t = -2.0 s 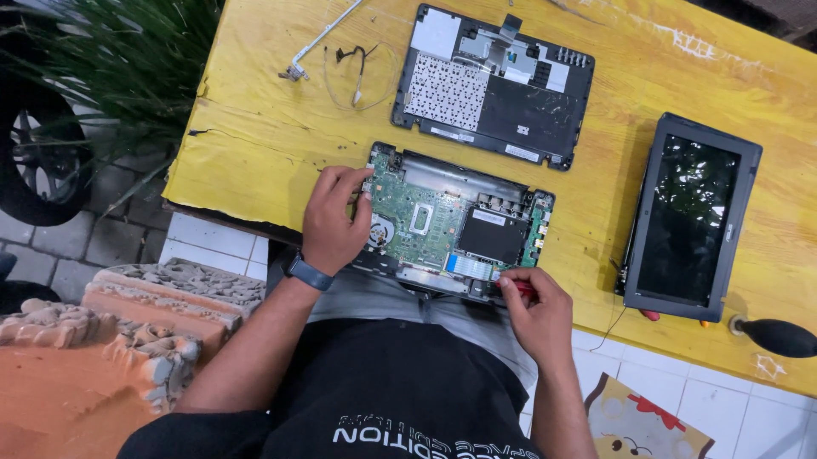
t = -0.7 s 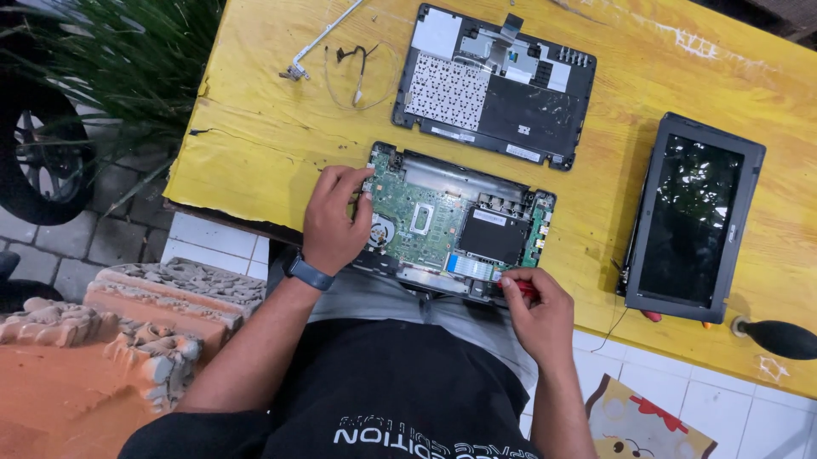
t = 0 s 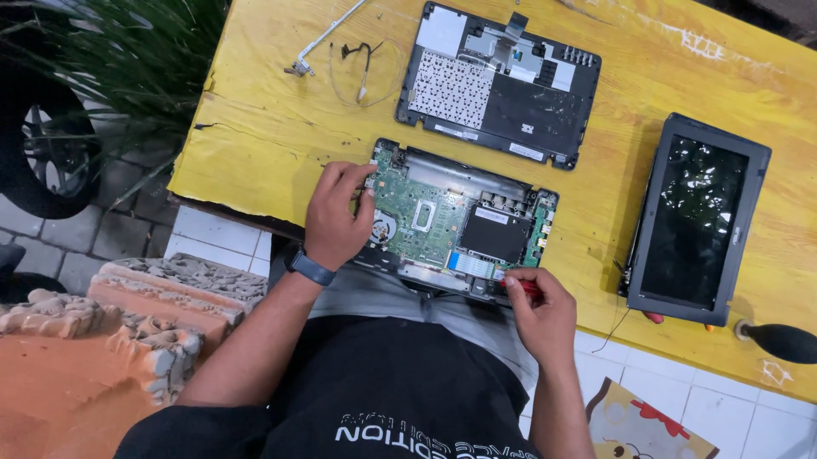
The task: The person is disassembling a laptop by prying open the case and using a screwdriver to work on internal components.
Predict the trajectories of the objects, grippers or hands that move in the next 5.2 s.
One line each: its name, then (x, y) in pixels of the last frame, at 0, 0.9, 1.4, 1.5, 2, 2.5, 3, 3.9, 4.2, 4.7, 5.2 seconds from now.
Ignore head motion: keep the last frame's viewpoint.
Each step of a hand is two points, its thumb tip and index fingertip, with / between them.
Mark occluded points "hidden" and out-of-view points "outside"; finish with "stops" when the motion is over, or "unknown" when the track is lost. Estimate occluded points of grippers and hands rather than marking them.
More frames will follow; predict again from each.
small red screwdriver: (526, 286) (527, 286) (527, 286) (527, 286) (531, 286) (544, 289) (588, 283) (583, 281) (582, 280) (580, 278) (576, 276)
left hand: (365, 189)/(375, 170) (366, 190)/(375, 171) (367, 189)/(376, 170) (368, 189)/(377, 170) (369, 188)/(378, 169) (361, 186)/(376, 169) (419, 244)/(434, 239) (469, 258)/(470, 258) (465, 254)/(470, 254) (447, 263)/(449, 251) (466, 268)/(464, 257)
right hand: (510, 280)/(507, 275) (511, 281)/(508, 275) (512, 279)/(508, 275) (513, 279)/(509, 274) (515, 278)/(512, 274) (535, 278)/(528, 277) (603, 286)/(594, 285) (596, 284)/(588, 283) (594, 283)/(586, 284) (591, 280)/(583, 282) (587, 278)/(578, 279)

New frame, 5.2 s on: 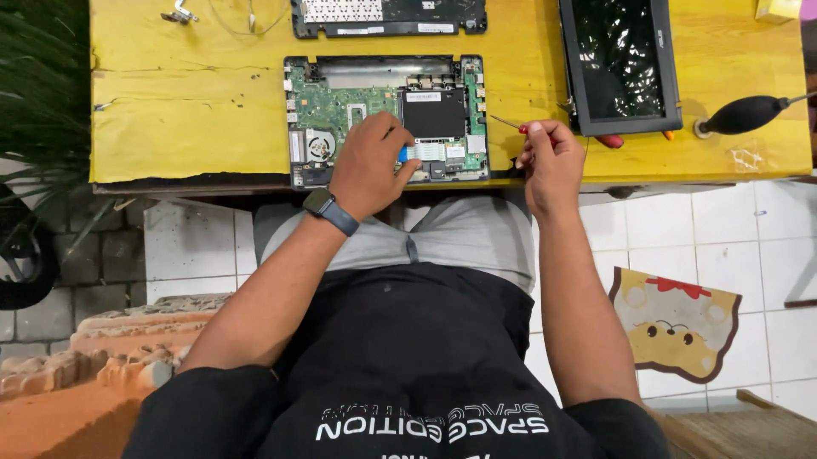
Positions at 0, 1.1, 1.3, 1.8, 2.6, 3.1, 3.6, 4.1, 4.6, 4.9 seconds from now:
small red screwdriver: (522, 129) (522, 143) (531, 141) (518, 119) (497, 132) (486, 135) (469, 129) (467, 128) (480, 128) (486, 129)
left hand: (416, 160)/(408, 148) (417, 155)/(420, 141) (415, 156)/(419, 139) (416, 158)/(416, 145) (420, 163)/(415, 143) (427, 162)/(420, 142) (461, 141)/(465, 137) (463, 142)/(456, 145) (469, 143)/(468, 138) (470, 144)/(470, 145)
right hand: (533, 127)/(525, 131) (533, 137)/(529, 135) (543, 135)/(539, 134) (515, 115)/(517, 115) (489, 127)/(492, 124) (474, 133)/(481, 128) (456, 141)/(481, 133) (466, 125)/(476, 131) (476, 126)/(482, 125) (480, 141)/(475, 122)

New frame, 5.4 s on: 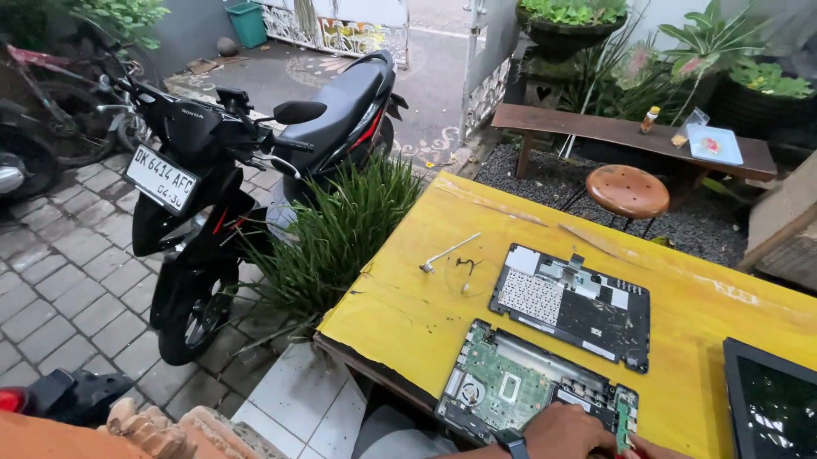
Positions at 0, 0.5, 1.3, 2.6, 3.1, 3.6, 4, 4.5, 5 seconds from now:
small red screwdriver: (628, 451) (646, 454) (635, 447) (649, 458) outside outside outside (662, 453) (650, 424)
left hand: outside/(618, 453) outside (613, 458)/(614, 455) (609, 456)/(610, 456) (552, 412)/(563, 418) (545, 368)/(549, 368) (572, 403)/(580, 401) (642, 456)/(651, 457) (632, 427)/(643, 430)
right hand: outside/(628, 424) (638, 446)/(639, 439) (632, 443)/(637, 430) (666, 455)/(672, 444) outside outside outside (663, 442)/(677, 431) (647, 414)/(656, 409)

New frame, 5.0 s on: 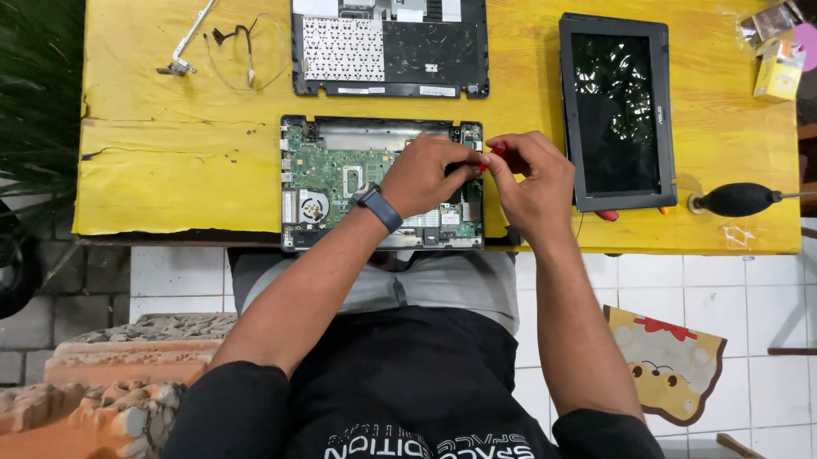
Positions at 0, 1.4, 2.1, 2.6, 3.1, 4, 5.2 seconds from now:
left hand: (474, 168)/(485, 165) (481, 177)/(486, 176) (487, 182)/(480, 178) (482, 181)/(483, 177) (483, 177)/(481, 179) (478, 178)/(481, 175) (475, 189)/(476, 182)
right hand: (484, 152)/(491, 142) (491, 164)/(497, 149) (491, 170)/(491, 165) (490, 172)/(484, 161) (491, 177)/(482, 159) (496, 173)/(490, 154) (499, 174)/(498, 154)

